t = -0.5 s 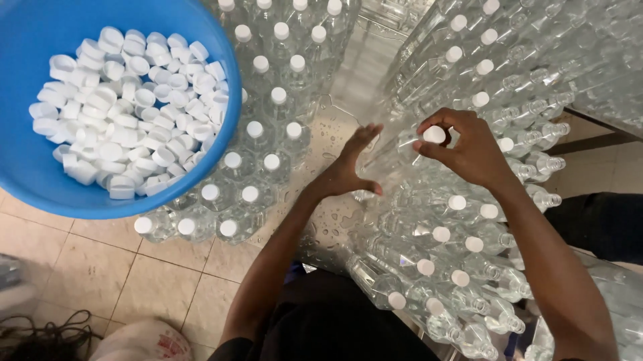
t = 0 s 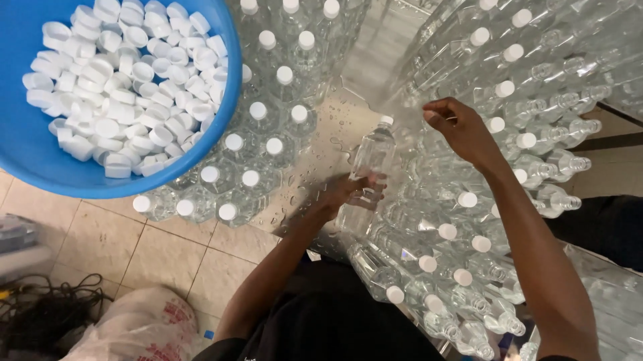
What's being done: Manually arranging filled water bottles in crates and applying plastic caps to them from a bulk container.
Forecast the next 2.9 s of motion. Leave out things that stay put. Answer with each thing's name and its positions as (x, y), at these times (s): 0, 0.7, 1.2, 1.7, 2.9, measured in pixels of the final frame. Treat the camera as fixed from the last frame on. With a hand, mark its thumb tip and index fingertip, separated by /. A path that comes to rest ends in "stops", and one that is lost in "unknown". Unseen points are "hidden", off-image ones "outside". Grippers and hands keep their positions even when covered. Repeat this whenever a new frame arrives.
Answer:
clear water bottle with white cap: (368, 175) (373, 205) (397, 251) (395, 171) (316, 111)
left hand: (376, 181)/(382, 178) (369, 225)/(382, 201) (373, 265)/(409, 246) (405, 193)/(388, 143) (345, 150)/(321, 123)
right hand: (423, 117)/(424, 109) (418, 159)/(432, 167) (477, 238)/(482, 241) (436, 140)/(439, 140) (309, 96)/(312, 88)

